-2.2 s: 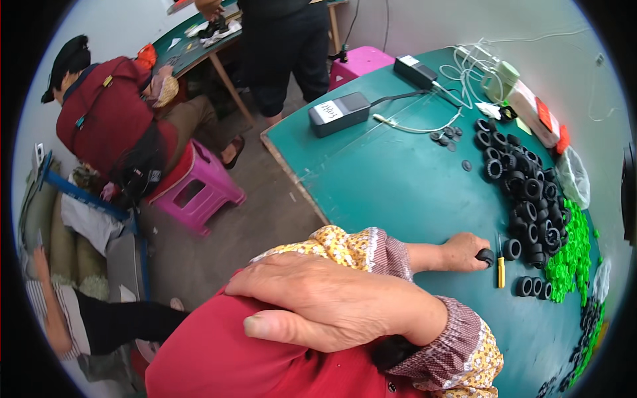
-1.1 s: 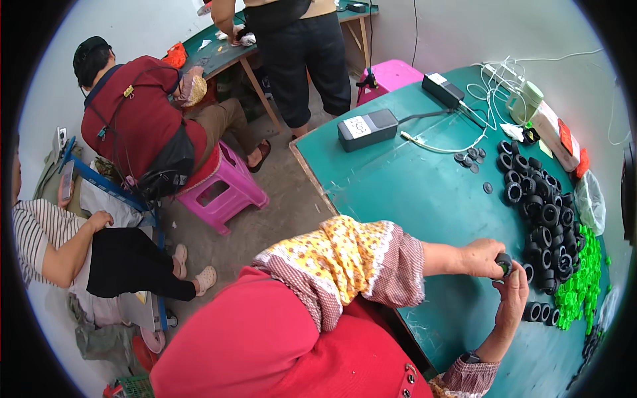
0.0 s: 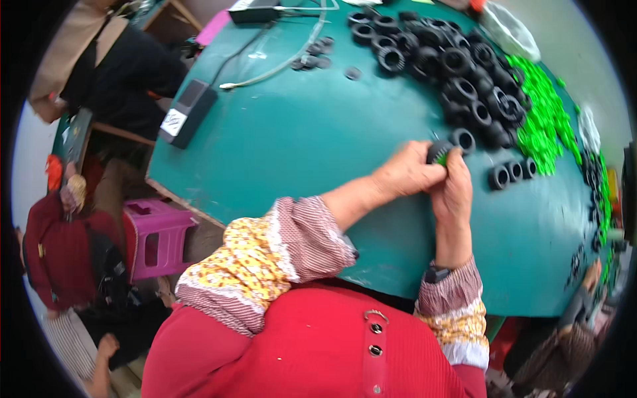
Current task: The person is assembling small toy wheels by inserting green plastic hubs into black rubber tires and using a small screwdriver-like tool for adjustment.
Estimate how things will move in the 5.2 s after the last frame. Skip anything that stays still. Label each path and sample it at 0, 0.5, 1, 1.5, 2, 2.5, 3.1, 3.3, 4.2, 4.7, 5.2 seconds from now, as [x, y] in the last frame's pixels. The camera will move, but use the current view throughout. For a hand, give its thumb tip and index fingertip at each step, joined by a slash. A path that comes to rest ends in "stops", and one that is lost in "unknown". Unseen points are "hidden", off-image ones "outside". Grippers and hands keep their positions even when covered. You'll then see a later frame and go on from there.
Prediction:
black toy wheel with green hub: [441, 154] [397, 146] [394, 150] [399, 155] [400, 142] [394, 148] [398, 154] [400, 154] [405, 152] [408, 156] [398, 142]
left hand: [445, 171]/[449, 166] [408, 160]/[409, 153] [406, 164]/[403, 168] [410, 172]/[409, 171] [407, 154]/[405, 153] [409, 164]/[408, 161] [408, 169]/[408, 169] [409, 169]/[409, 169] [417, 170]/[417, 164] [414, 173]/[419, 154] [404, 144]/[401, 141]
right hand: [459, 148]/[442, 149] [421, 142]/[404, 137] [412, 139]/[393, 141] [416, 141]/[398, 143] [423, 138]/[407, 134] [416, 139]/[395, 138] [418, 139]/[399, 146] [418, 138]/[399, 143] [426, 139]/[406, 136] [423, 141]/[404, 143] [427, 138]/[407, 131]

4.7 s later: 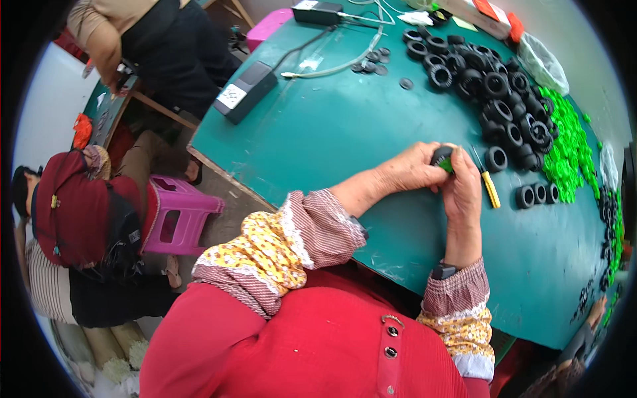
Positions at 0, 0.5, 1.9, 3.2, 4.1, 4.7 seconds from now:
black toy wheel with green hub: [444, 159] [437, 145] [442, 153] [439, 150] [433, 142] [435, 151]
left hand: [448, 175]/[453, 160] [442, 146]/[439, 144] [454, 165]/[458, 158] [449, 159]/[447, 160] [438, 133]/[438, 146] [439, 128]/[430, 148]

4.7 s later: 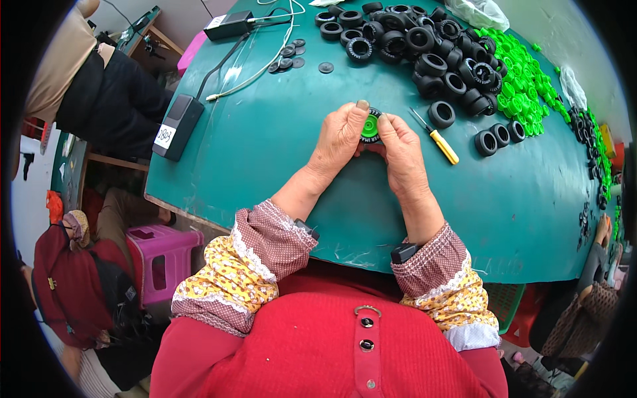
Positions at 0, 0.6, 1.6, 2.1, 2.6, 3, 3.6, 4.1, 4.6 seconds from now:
black toy wheel with green hub: [370, 125] [377, 118] [367, 134] [370, 115] [375, 124] [379, 130] [377, 124] [375, 122] [367, 113]
left hand: [365, 101]/[366, 124] [367, 104]/[371, 110] [376, 117]/[373, 126] [363, 102]/[363, 111] [380, 124]/[377, 124] [390, 143]/[389, 143] [383, 131]/[385, 138] [366, 109]/[370, 112] [361, 106]/[365, 109]
right hand: [382, 115]/[369, 117] [391, 113]/[380, 113] [379, 121]/[369, 123] [380, 115]/[369, 116] [391, 112]/[375, 118] [396, 111]/[378, 122] [393, 111]/[378, 117] [388, 113]/[372, 118] [385, 113]/[369, 121]

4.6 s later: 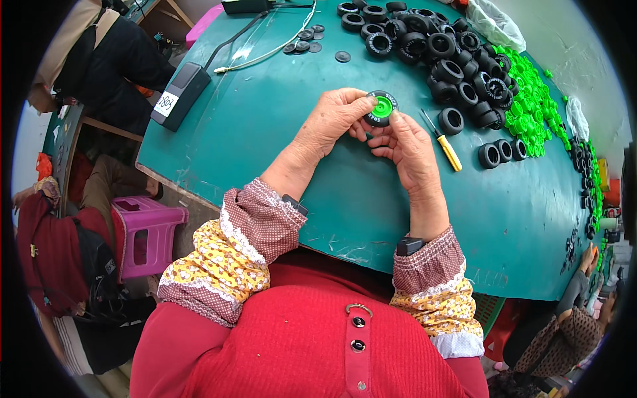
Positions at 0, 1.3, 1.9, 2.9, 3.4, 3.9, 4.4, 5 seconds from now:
black toy wheel with green hub: [379, 107] [385, 121] [389, 127] [382, 118] [380, 122] [398, 140] [408, 138] [379, 127]
left hand: [375, 99]/[377, 103] [394, 116]/[387, 133] [390, 105]/[390, 134] [383, 114]/[387, 113] [382, 126]/[388, 121] [404, 144]/[406, 133] [411, 157]/[422, 115] [419, 173]/[425, 148]
right hand: [398, 110]/[380, 116] [404, 111]/[384, 120] [409, 111]/[388, 123] [390, 117]/[385, 119] [390, 120]/[385, 128] [411, 138]/[402, 142] [416, 129]/[416, 142] [399, 148]/[394, 146]

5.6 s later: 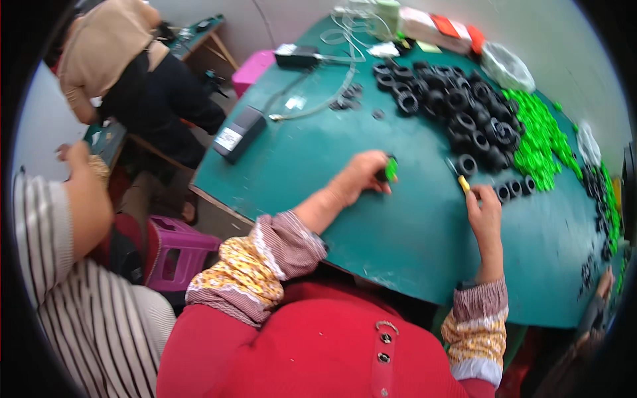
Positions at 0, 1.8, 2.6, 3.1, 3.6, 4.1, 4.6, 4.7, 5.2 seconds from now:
black toy wheel with green hub: [388, 169] [414, 147] [413, 158] [410, 161] [412, 167] [416, 164] stops
small yellow-handled screwdriver: [463, 181] [438, 185] [426, 175] [421, 170] [419, 175] [423, 173] hidden hidden hidden
left hand: [384, 158]/[394, 166] [423, 156]/[425, 145] [420, 167]/[422, 151] [415, 167]/[417, 150] [412, 172]/[412, 160] [416, 171]/[419, 155] [425, 171]/[426, 156] [422, 171]/[422, 157] [426, 171]/[427, 152]
right hand: [472, 192]/[473, 192] [437, 161]/[428, 157] [427, 173]/[427, 161] [426, 184]/[427, 172] [425, 187]/[427, 185] [424, 176]/[425, 182] [428, 167]/[428, 184] [425, 170]/[428, 186] [430, 167]/[433, 183]

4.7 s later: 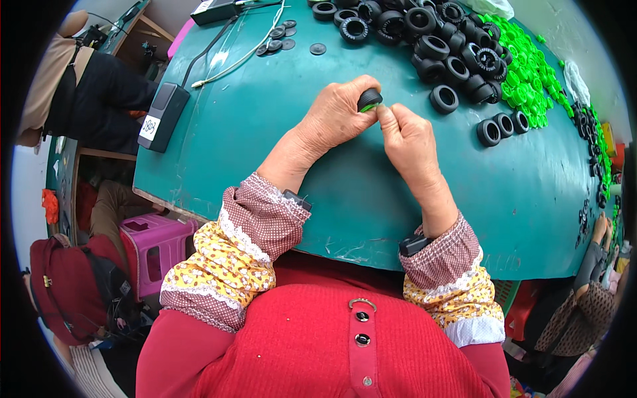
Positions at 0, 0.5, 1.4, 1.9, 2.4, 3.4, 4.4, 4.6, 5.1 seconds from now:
black toy wheel with green hub: [369, 101] [373, 102] [383, 104] [384, 100] [352, 92] [380, 101] [382, 103] [387, 102] [380, 98]
small yellow-handled screwdriver: hidden hidden hidden [438, 98] [427, 103] [399, 116] [396, 115] [401, 113] [407, 110]
left hand: [379, 109]/[377, 90] [384, 108]/[381, 83] [386, 112]/[388, 96] [385, 114]/[381, 100] [367, 97]/[362, 90] [393, 113]/[394, 89] [386, 113]/[391, 89] [391, 110]/[398, 87] [396, 104]/[396, 88]
right hand: [382, 106]/[390, 127] [389, 103]/[397, 122] [400, 109]/[406, 129] [439, 87]/[433, 101] [399, 113]/[397, 115] [402, 115]/[399, 103] [401, 120]/[399, 115] [404, 119]/[403, 115] [410, 114]/[408, 116]

